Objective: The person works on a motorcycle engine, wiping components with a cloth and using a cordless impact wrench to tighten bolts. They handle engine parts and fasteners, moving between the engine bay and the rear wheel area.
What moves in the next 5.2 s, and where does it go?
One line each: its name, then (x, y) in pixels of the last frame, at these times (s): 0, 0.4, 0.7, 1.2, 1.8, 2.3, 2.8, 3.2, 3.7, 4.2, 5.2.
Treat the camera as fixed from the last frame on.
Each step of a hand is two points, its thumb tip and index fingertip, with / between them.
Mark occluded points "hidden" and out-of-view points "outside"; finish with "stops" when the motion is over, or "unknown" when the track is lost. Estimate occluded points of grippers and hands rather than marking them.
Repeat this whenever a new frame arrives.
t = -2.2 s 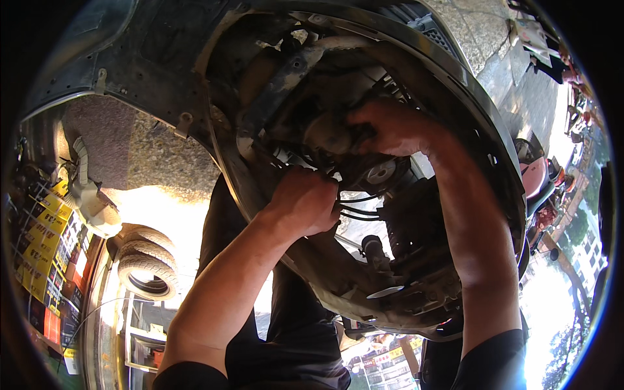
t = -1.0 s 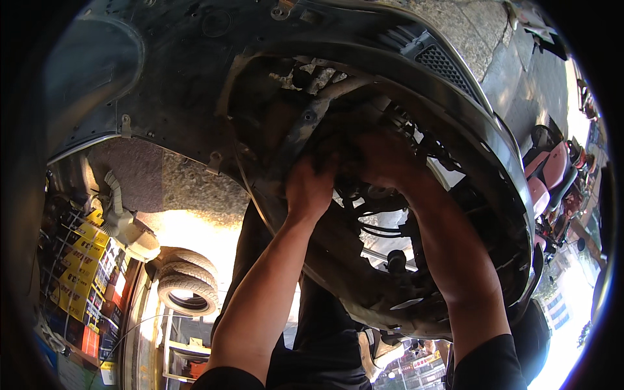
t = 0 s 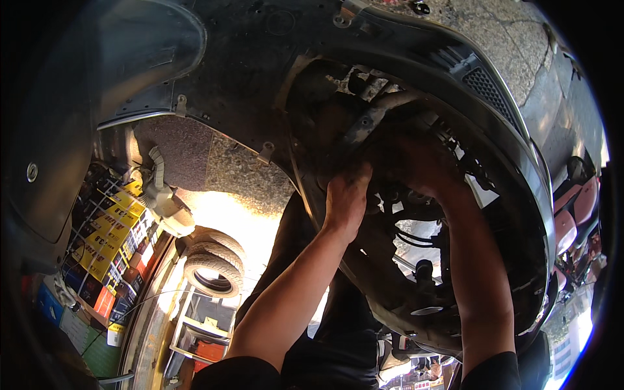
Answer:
small metal fasteners: hidden (203, 122) (199, 122) (201, 119) (200, 123) (264, 178) (352, 234) hidden hidden hidden hidden
left hand: (365, 165)/(363, 165) (210, 121)/(205, 123) (207, 119)/(203, 118) (208, 119)/(204, 116) (208, 123)/(205, 121) (262, 175)/(265, 173) (356, 219)/(359, 218) (358, 229)/(359, 225) (364, 219)/(365, 215) (361, 222)/(363, 217) (362, 223)/(361, 220)
right hand: (387, 160)/(387, 139) (373, 191)/(374, 174) (356, 209)/(358, 189) (346, 210)/(346, 191) (345, 217)/(347, 197) (312, 217)/(313, 197) (384, 182)/(390, 172) (388, 156)/(391, 149) (387, 162)/(390, 154) (389, 164)/(392, 154) (385, 162)/(388, 151)

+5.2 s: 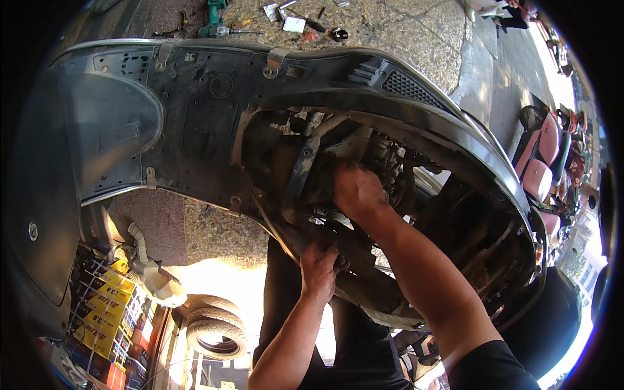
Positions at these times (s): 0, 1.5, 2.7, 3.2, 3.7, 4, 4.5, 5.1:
left hand: (335, 244)/(334, 242) (313, 234)/(321, 235) (306, 245)/(312, 244) (306, 244)/(313, 243) (306, 247)/(310, 244) (305, 246)/(311, 243) (301, 246)/(307, 243) (279, 268)/(283, 266)
right hand: (340, 184)/(339, 174) (325, 246)/(325, 238) (328, 195)/(332, 197) (325, 197)/(323, 201) (311, 202)/(307, 201) (315, 200)/(311, 198) (316, 202)/(316, 196) (330, 172)/(336, 167)

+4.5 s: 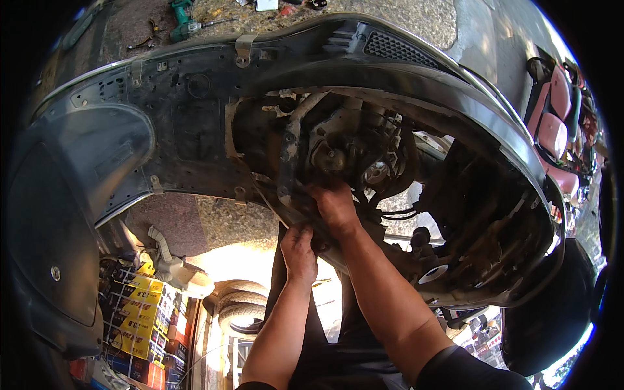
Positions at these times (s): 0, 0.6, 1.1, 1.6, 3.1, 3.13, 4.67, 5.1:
stained white cloth: hidden hidden hidden hidden (288, 306) (288, 305) (294, 302) (288, 283)
left hand: (307, 227)/(314, 222) (290, 251)/(294, 247) (320, 221)/(319, 220) (351, 223)/(341, 209) (266, 366)/(268, 358) (267, 366)/(269, 357) (274, 362)/(269, 349) (285, 332)/(274, 336)
right hand: (315, 182)/(315, 175) (326, 148)/(332, 142) (339, 129)/(338, 111) (364, 111)/(366, 90) (327, 147)/(329, 146) (327, 147)/(329, 146) (296, 113)/(297, 104) (378, 50)/(377, 45)

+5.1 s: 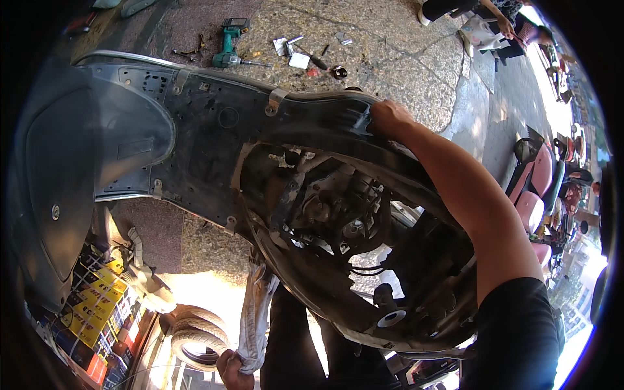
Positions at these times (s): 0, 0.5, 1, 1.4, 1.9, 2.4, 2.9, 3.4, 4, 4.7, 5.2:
stained white cloth: (255, 314) (251, 307) (255, 306) (238, 349) (265, 354) outside outside (100, 362) (47, 280) hidden hidden
left hand: (243, 359)/(233, 359) (225, 347)/(223, 340) (237, 337)/(241, 333) (222, 354)/(222, 335) (244, 357)/(249, 346) outside/(195, 376) (170, 389)/(169, 377) (109, 354)/(100, 341) (39, 288)/(40, 277) unknown
right hand: (378, 129)/(378, 124) (378, 120)/(378, 119) (251, 166)/(248, 164) (261, 348)/(254, 340) (260, 366)/(261, 361) outside (179, 381)/(164, 363) (100, 369)/(94, 352) (42, 273)/(51, 269) unknown

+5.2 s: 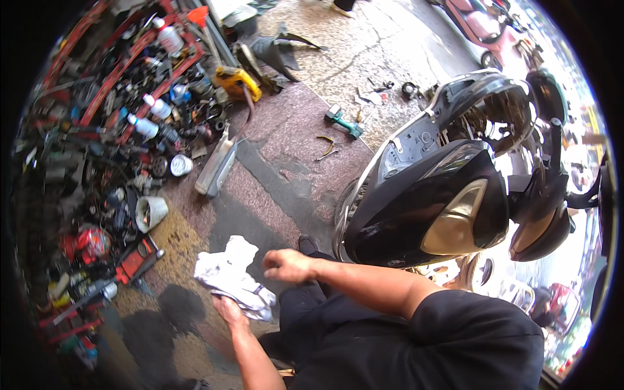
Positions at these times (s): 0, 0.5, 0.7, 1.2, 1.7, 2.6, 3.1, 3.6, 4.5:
stained white cloth: (232, 276) (192, 186) (191, 149) (265, 107) (339, 79) stops
green cordless impact wrench: (343, 121) (343, 121) (343, 121) (343, 121) (343, 121) (362, 99) (372, 96) (379, 92) (418, 69)
metal socket: hidden hidden hidden hidden hidden hidden (421, 98) (421, 98) (458, 48)
left hand: (222, 284)/(220, 273) (186, 180)/(184, 173) (182, 150)/(179, 147) (282, 62)/(280, 64) (349, 75)/(348, 77) (383, 65)/(379, 66) (418, 87)/(417, 88) (415, 99)/(416, 99) (447, 54)/(447, 55)
right hand: (267, 276)/(265, 266) (335, 169)/(333, 173) (339, 150)/(337, 155) (351, 114)/(347, 116) (344, 128)/(340, 134) (364, 90)/(364, 95) (373, 88)/(372, 93) (379, 84)/(378, 88) (419, 61)/(420, 67)

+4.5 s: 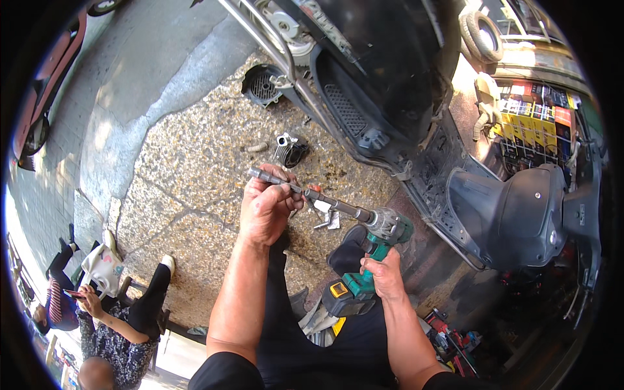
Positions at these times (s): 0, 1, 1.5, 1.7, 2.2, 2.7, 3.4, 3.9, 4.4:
green cordless impact wrench: (376, 252) (526, 144) (500, 76) (484, 51) (502, 62) (480, 46) (531, 128) (476, 255) (406, 347)
metal socket: (263, 176) (452, 91) (424, 79) hidden hidden hidden (440, 92) (442, 165) (411, 276)
left hand: (287, 187)/(282, 178) (444, 94)/(451, 95) (420, 84)/(427, 83) (418, 81)/(426, 78) (433, 83)/(439, 80) (422, 75)/(428, 71) (446, 98)/(456, 106) (443, 182)/(442, 196) (407, 283)/(403, 291)
right hand: (363, 260)/(368, 248) (517, 148)/(514, 134) (505, 91)/(493, 75) (497, 64)/(486, 57) (508, 65)/(500, 58) (496, 59)/(484, 51) (528, 146)/(522, 132) (465, 264)/(457, 256) (394, 348)/(393, 339)

